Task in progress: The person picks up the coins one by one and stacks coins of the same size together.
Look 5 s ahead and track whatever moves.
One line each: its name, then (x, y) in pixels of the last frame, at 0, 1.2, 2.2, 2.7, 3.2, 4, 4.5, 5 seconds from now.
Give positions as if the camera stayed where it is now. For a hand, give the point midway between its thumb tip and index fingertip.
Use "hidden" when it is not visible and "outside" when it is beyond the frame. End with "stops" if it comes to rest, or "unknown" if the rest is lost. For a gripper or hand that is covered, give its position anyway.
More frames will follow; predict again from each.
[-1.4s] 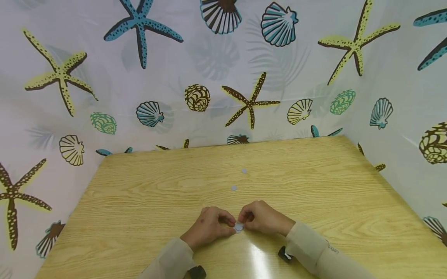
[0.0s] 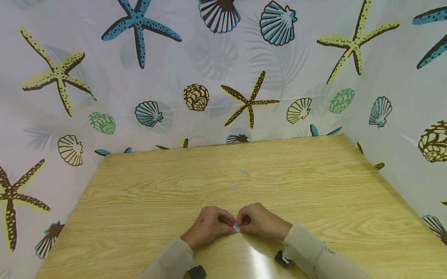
small silver coin: (233, 188) (233, 188) (233, 188) (233, 188) (232, 187) (235, 188) (239, 191) (245, 196)
right hand: (239, 225) (241, 222) (241, 188) (235, 184) (232, 184) (235, 185) (239, 187) (245, 191)

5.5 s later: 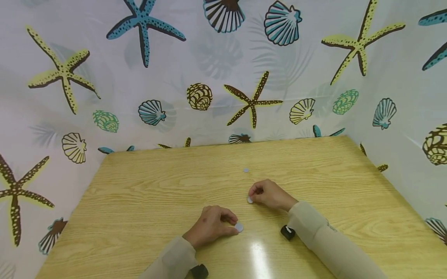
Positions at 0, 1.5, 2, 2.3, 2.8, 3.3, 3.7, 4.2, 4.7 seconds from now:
small silver coin: (250, 201) (257, 220) (257, 225) stops
left hand: (239, 223) (239, 223) (239, 223) (239, 223) (243, 219) (252, 220) (254, 219) stops
right hand: (250, 195) (256, 214) (257, 218) (257, 219) (259, 221) stops

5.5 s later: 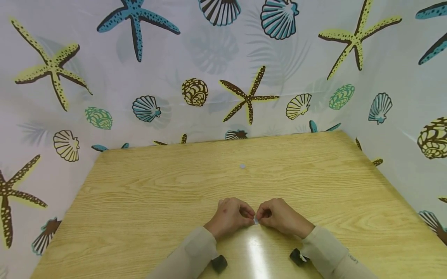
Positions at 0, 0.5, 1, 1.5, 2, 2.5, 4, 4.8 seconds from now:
small silver coin: (243, 167) (243, 167) (243, 167) (243, 167) (243, 167) (242, 167) (252, 181) (258, 198)
right hand: (258, 218) (260, 208) (255, 182) (247, 168) (244, 165) (241, 164) (252, 178) (258, 193)

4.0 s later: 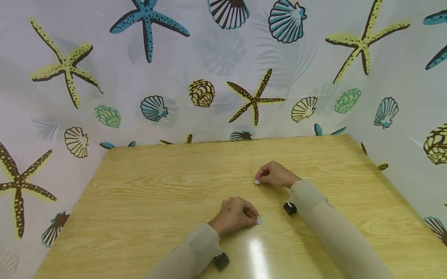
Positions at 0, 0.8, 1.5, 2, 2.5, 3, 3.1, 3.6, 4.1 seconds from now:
small silver coin: (256, 181) (262, 198) (265, 216) (262, 219) stops
right hand: (257, 179) (262, 194) (265, 211) (262, 214) (263, 214) (261, 217) stops

